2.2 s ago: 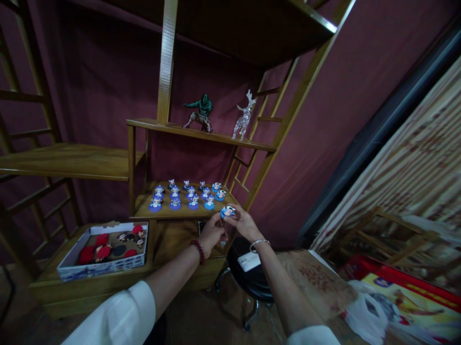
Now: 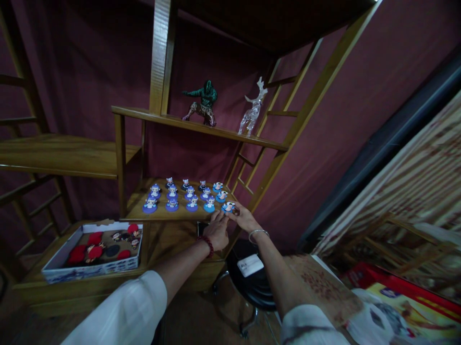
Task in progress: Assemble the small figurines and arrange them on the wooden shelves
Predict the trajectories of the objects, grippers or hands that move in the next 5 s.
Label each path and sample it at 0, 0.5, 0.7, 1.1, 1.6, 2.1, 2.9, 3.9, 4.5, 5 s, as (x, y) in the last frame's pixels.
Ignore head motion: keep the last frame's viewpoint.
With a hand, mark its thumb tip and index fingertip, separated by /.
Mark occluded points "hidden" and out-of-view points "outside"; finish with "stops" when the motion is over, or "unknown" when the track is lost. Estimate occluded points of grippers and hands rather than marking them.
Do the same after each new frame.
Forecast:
right hand: (226, 214)/(226, 204) (227, 215)/(226, 203) (227, 215)/(226, 202) (230, 212)/(226, 200) (234, 196)/(224, 200) (235, 193)/(223, 200) (236, 194)/(225, 200) (228, 214)/(229, 203) stops

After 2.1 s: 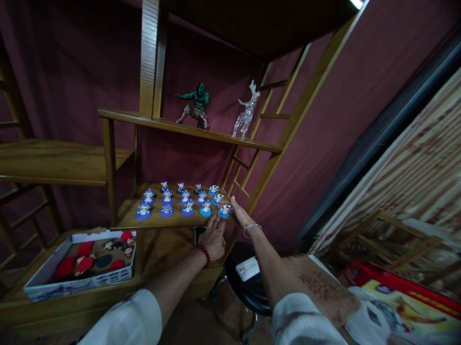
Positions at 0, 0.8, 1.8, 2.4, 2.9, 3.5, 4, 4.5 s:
left hand: (221, 242)/(225, 223) (222, 243)/(225, 224) (223, 242)/(226, 222) (223, 241)/(227, 222) (221, 245)/(225, 221) (216, 252)/(219, 226) (212, 254)/(211, 227) (211, 237)/(216, 228)
right hand: (231, 196)/(219, 204) (232, 197)/(221, 203) (225, 218)/(226, 206) (224, 217)/(225, 208) (225, 217)/(227, 207) (230, 224)/(232, 211) (223, 223)/(217, 218) (207, 192)/(203, 188)

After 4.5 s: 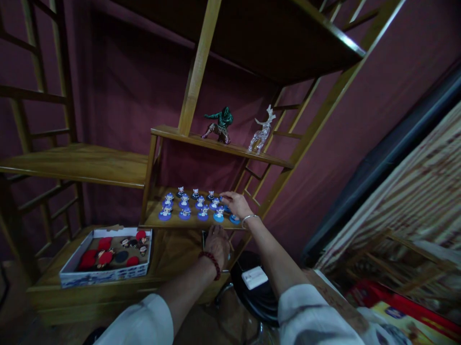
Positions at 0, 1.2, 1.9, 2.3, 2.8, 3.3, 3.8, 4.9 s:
left hand: (227, 242)/(230, 233) (227, 247)/(230, 235) (229, 254)/(228, 235) (228, 250)/(227, 234) (228, 247)/(226, 234) (226, 242)/(227, 234) (227, 245)/(225, 233) (227, 248)/(225, 235)
right hand: (223, 200)/(219, 196) (216, 206)/(211, 203) (216, 202)/(212, 197) (219, 202)/(217, 197) (221, 202)/(219, 199) (218, 217)/(215, 209) (221, 217)/(216, 213) (219, 218)/(214, 213)

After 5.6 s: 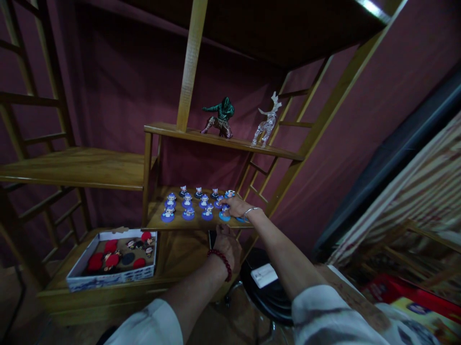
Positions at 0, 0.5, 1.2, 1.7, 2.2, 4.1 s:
right hand: (224, 215)/(219, 205) (223, 211)/(218, 206) (209, 231)/(205, 230) (210, 199)/(207, 193) (203, 201)/(199, 193) (205, 204)/(199, 197)

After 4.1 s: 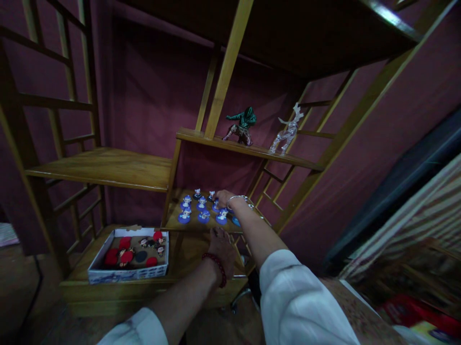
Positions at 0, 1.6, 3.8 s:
right hand: (219, 208)/(213, 201) (223, 220)/(217, 215) (160, 270)/(148, 269)

